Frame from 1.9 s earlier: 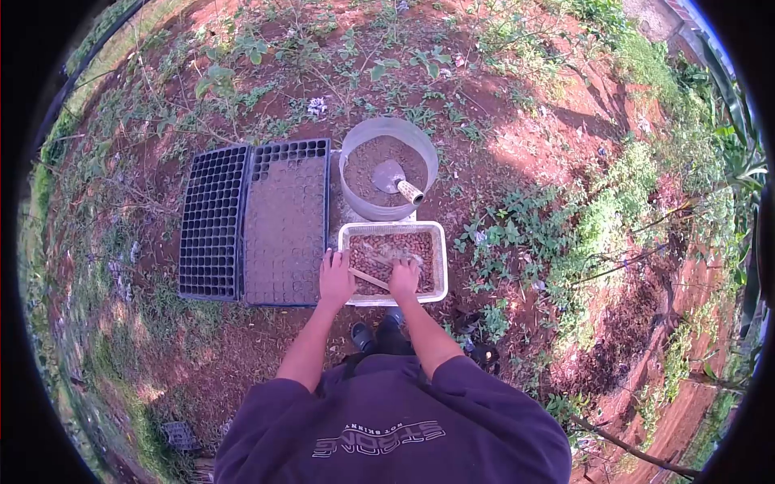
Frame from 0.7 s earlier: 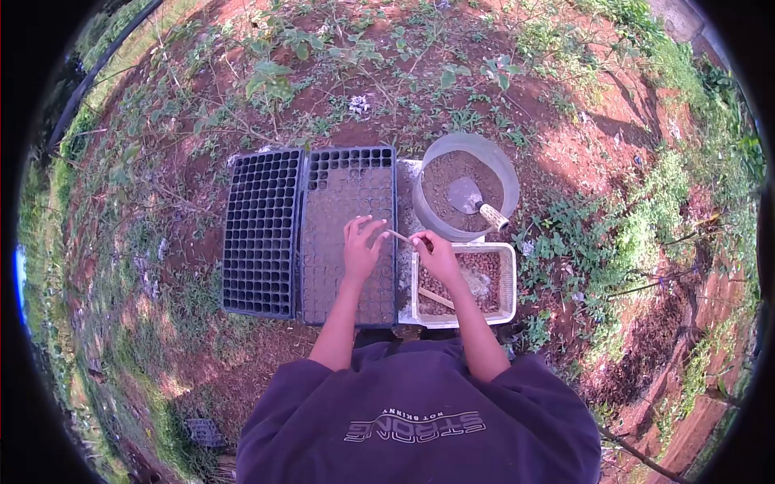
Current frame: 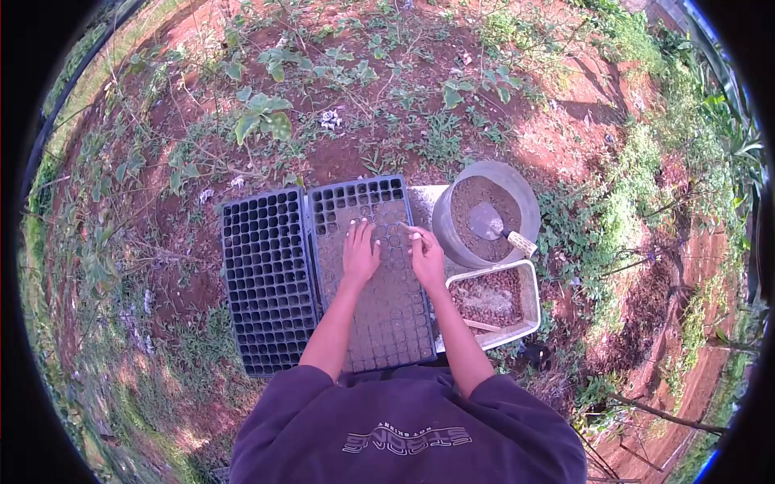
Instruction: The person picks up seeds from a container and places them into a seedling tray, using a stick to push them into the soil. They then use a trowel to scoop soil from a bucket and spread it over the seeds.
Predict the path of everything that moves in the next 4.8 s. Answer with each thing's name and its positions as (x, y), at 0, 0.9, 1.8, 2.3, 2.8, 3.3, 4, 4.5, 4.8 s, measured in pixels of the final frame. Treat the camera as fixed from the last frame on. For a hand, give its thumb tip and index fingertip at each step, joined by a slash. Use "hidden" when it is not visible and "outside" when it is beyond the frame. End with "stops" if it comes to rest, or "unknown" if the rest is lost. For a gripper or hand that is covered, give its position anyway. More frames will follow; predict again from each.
short thin wooden stick: (411, 229) (406, 213) stops
right hand: (413, 235)/(408, 230) (406, 218)/(406, 208) stops

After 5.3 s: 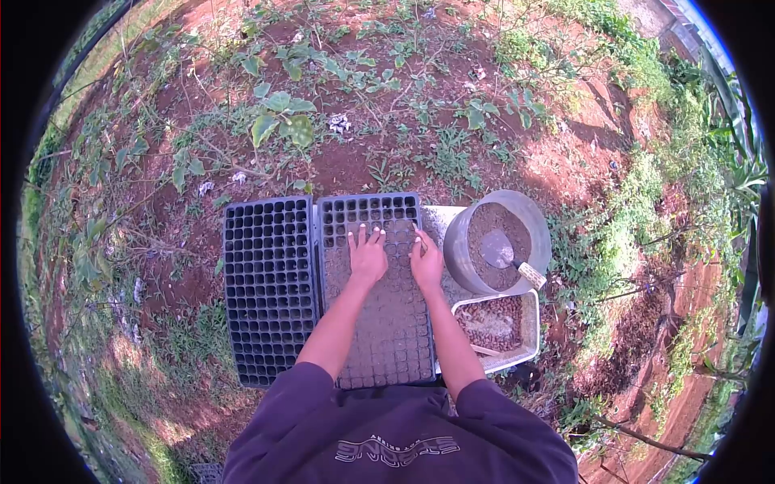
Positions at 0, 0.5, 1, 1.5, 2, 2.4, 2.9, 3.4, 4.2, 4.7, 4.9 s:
right hand: (418, 241)/(419, 229) (420, 240)/(420, 230) (420, 241)/(419, 232) (418, 240)/(418, 230) (419, 242)/(419, 231) (418, 242)/(418, 231) (418, 243)/(419, 231) (419, 240)/(420, 229) (418, 243)/(418, 231) (420, 246)/(422, 235) (426, 257)/(425, 246)

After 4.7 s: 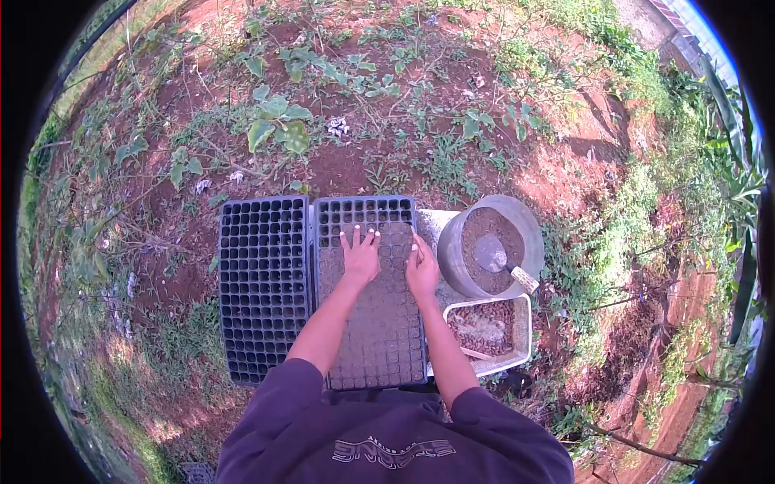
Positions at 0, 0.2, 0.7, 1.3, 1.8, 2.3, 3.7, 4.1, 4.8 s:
short thin wooden stick: (414, 238) (418, 250) (443, 289) (490, 322) (480, 333) (473, 330) hidden hidden (476, 319)
small reddish-brown seed: hidden hidden hidden hidden hidden hidden hidden (479, 324) (423, 289)
left hand: (372, 257)/(376, 234) (373, 255)/(378, 233) (411, 284)/(412, 274) (469, 323)/(469, 314) (453, 345)/(455, 326) (449, 349)/(444, 328) (446, 341)/(446, 320) (440, 335)/(437, 316) (382, 292)/(380, 275)
right hand: (414, 248)/(416, 238) (420, 259)/(419, 248) (452, 291)/(452, 288) (498, 325)/(499, 321) (488, 336)/(489, 335) (486, 337)/(486, 332) (462, 326)/(468, 320) (475, 328)/(483, 327) (422, 291)/(429, 289)

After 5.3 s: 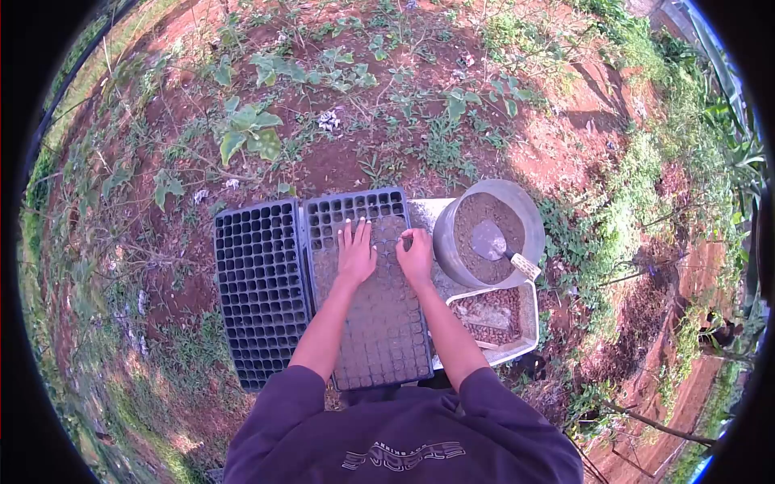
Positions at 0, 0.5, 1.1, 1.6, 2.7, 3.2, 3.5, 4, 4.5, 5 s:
small reddish-brown seed: (402, 236) (400, 216) hidden hidden hidden hidden hidden hidden hidden hidden
left hand: (373, 249)/(367, 223) (367, 241)/(366, 218) (366, 242)/(367, 219) (366, 240)/(368, 218) (366, 240)/(368, 218) (366, 240)/(368, 218) (370, 247)/(370, 226) (427, 319)/(428, 314) (459, 334)/(457, 315) (456, 335)/(454, 320)
right hand: (401, 240)/(406, 236) (400, 226)/(404, 216) (396, 234)/(404, 217) (395, 237)/(405, 217) (392, 233)/(405, 215) (391, 240)/(404, 218) (396, 267)/(403, 243) (460, 309)/(460, 299) (486, 328)/(484, 319) (482, 326)/(483, 319)

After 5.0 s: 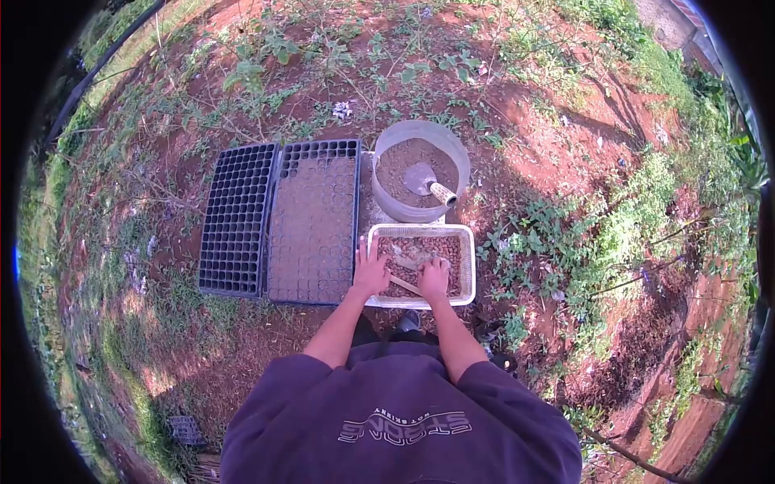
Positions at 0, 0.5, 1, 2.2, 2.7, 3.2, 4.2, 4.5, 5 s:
short thin wooden stick: (408, 263) (390, 259) (343, 232) (348, 169) stops
left hand: (386, 272)/(387, 257) (375, 259)/(375, 252) (329, 231)/(329, 227) (319, 181)/(322, 168) stops
right hand: (419, 275)/(421, 268) (398, 263)/(398, 260) (349, 238)/(352, 234) (350, 177)/(349, 169) stops

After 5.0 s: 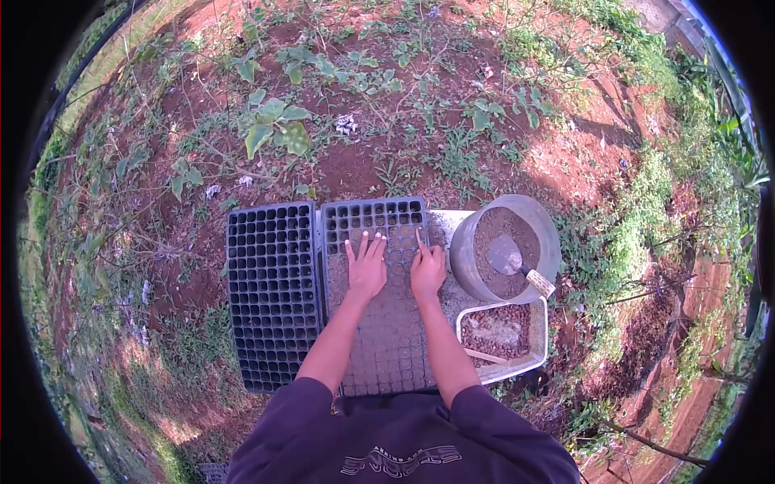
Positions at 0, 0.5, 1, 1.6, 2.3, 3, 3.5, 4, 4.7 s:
short thin wooden stick: (420, 240) (422, 244) (422, 239) (423, 240) (421, 239) (422, 292) (477, 331) (458, 349) (382, 347)
right hand: (420, 252)/(422, 245) (423, 256)/(424, 248) (423, 250)/(422, 243) (424, 254)/(424, 245) (422, 252)/(423, 242) (433, 300)/(428, 294) (485, 336)/(484, 328) (475, 353)/(477, 346) (392, 347)/(385, 344)

